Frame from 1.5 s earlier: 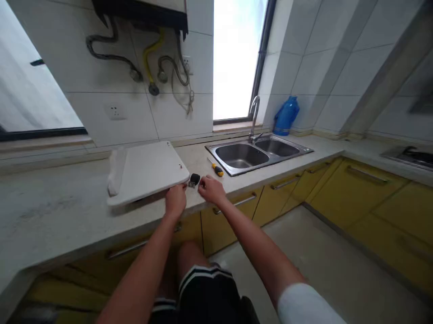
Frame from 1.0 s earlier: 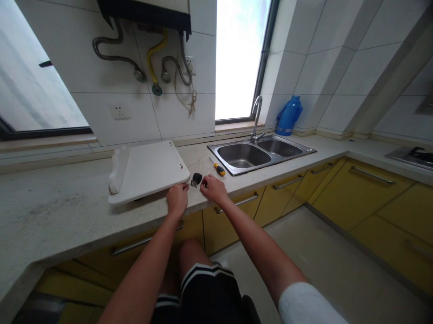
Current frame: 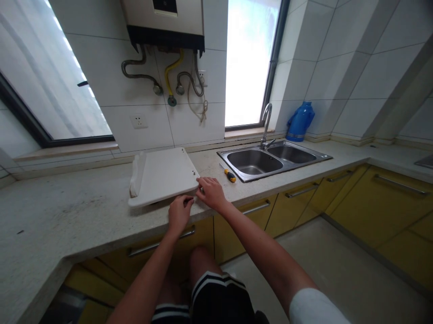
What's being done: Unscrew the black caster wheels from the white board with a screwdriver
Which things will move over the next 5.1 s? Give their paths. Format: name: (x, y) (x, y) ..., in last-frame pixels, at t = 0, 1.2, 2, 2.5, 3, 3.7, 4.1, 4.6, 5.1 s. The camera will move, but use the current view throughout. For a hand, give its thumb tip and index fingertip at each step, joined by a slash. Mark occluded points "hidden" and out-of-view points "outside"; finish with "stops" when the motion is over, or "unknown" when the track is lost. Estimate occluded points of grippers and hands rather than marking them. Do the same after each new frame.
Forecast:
small dark screws: (193, 200) (194, 202) (193, 201) (169, 192) (52, 213) (44, 229) stops
left hand: (191, 200)/(193, 200) (193, 203)/(195, 202) (193, 202)/(194, 202) (171, 192)/(171, 190) (54, 211)/(53, 215) (24, 228)/(32, 225) (9, 233)/(19, 226) (23, 232)/(16, 224) (26, 232)/(25, 221)
right hand: (193, 191)/(196, 183) (197, 197)/(200, 188) (194, 190)/(197, 182) (195, 185)/(196, 187) (105, 231)/(107, 231) (67, 231)/(67, 231) (191, 207)/(189, 207) (213, 184)/(215, 181) (217, 184)/(220, 181)

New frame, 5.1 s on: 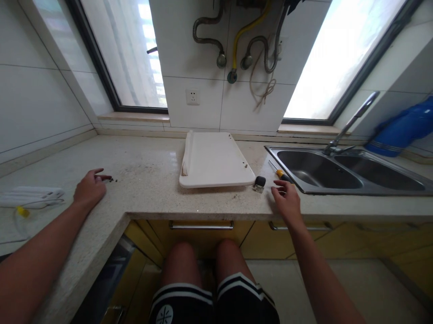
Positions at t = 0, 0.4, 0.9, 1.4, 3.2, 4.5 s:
white board: (214, 160) (214, 160) (214, 160) (214, 160) (214, 160) (222, 150)
black caster wheel: (259, 184) (261, 184) (273, 187) (245, 212) (96, 177) (95, 176)
left hand: (103, 179)/(103, 170) (105, 184)/(101, 169) (131, 170)/(135, 158) (248, 222)/(237, 191) (107, 172)/(91, 164) (186, 166)/(184, 163)
right hand: (272, 186)/(273, 182) (258, 191)/(261, 174) (262, 190)/(269, 178) (240, 215)/(241, 190) (269, 208)/(278, 194) (232, 155)/(230, 155)

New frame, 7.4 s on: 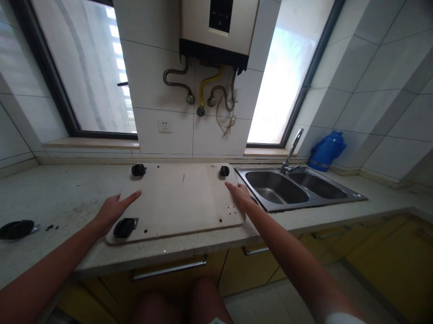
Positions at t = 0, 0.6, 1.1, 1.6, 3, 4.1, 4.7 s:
white board: (181, 200) (181, 201) (184, 200) (191, 197) (185, 198) stops
black caster wheel: (125, 228) (125, 228) (125, 228) (125, 228) (142, 197) (145, 200) (147, 200)
yellow and black screwdriver: (248, 194) (248, 194) (250, 194) (252, 195) (157, 174) (153, 181) (150, 180)
left hand: (143, 193)/(136, 197) (143, 192)/(135, 203) (147, 193)/(139, 200) (142, 190)/(140, 193) (143, 224)/(143, 213) stops
right hand: (228, 183)/(229, 184) (225, 185)/(227, 185) (231, 186)/(235, 184) (252, 199)/(256, 196) (144, 173)/(154, 169) (141, 182)/(137, 169) (144, 180)/(135, 167)

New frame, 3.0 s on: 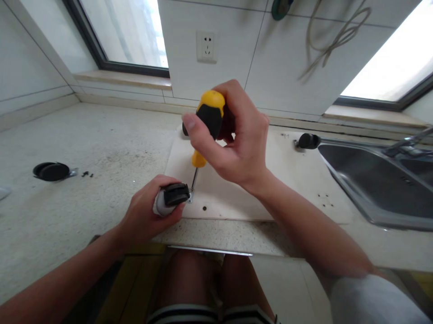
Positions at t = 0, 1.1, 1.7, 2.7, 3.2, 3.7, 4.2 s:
black caster wheel: (175, 194) (180, 208) (182, 207) (183, 205) (181, 202) stops
yellow and black screwdriver: (206, 128) (200, 146) (195, 142) (198, 144) (198, 139) stops
right hand: (178, 119)/(200, 116) (170, 147)/(159, 104) (179, 142)/(154, 98) (181, 138)/(157, 98) (196, 125)/(169, 81) (184, 137)/(156, 96) (189, 150)/(155, 106)

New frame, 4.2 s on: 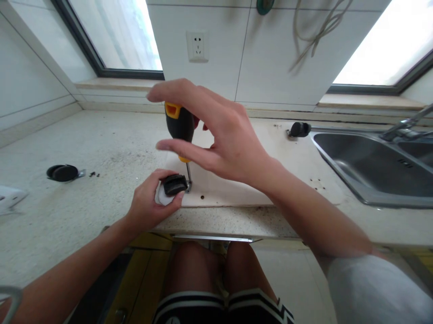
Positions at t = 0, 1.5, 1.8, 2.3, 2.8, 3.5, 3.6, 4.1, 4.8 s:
black caster wheel: (174, 185) (174, 185) (176, 186) (191, 183) (179, 189) (179, 189) (179, 189) (176, 186) (171, 182)
yellow and black screwdriver: (181, 126) (197, 128) (204, 133) (201, 132) (233, 92) (236, 88) (234, 88) (234, 119) (193, 145)
small dark screw: (190, 184) (190, 184) (190, 184) (185, 176) (179, 167) (110, 168) (111, 167) (105, 172) (105, 172)
left hand: (179, 189)/(176, 176) (178, 190)/(176, 176) (184, 189)/(181, 169) (190, 179)/(191, 179) (180, 164)/(182, 160) (117, 165)/(105, 166) (120, 160)/(108, 162) (185, 187)/(188, 177) (171, 181)/(183, 169)
right hand: (176, 136)/(146, 101) (192, 126)/(183, 114) (187, 116)/(188, 123) (185, 127)/(181, 106) (225, 77)/(211, 55) (250, 48)/(241, 28) (247, 50)/(236, 37) (214, 102)/(216, 113) (174, 136)/(183, 140)

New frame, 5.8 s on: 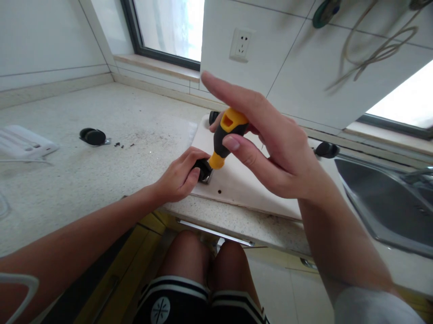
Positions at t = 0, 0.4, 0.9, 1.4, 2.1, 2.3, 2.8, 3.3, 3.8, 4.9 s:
yellow and black screwdriver: (227, 135) (239, 143) (238, 150) (238, 146) (245, 146) (241, 146) (245, 148) (242, 146) (242, 150) (249, 146)
left hand: (199, 169)/(211, 159) (200, 169)/(212, 159) (201, 170)/(212, 160) (201, 170)/(212, 159) (201, 170)/(212, 160) (201, 169)/(212, 160) (201, 169)/(212, 159) (205, 174)/(212, 160) stops
right hand: (225, 141)/(195, 104) (227, 142)/(220, 125) (241, 148)/(220, 129) (239, 142)/(223, 125) (237, 138)/(222, 123) (247, 139)/(223, 115) (246, 140)/(228, 123) (242, 142)/(223, 124) (252, 141)/(221, 109) (251, 120)/(232, 98)

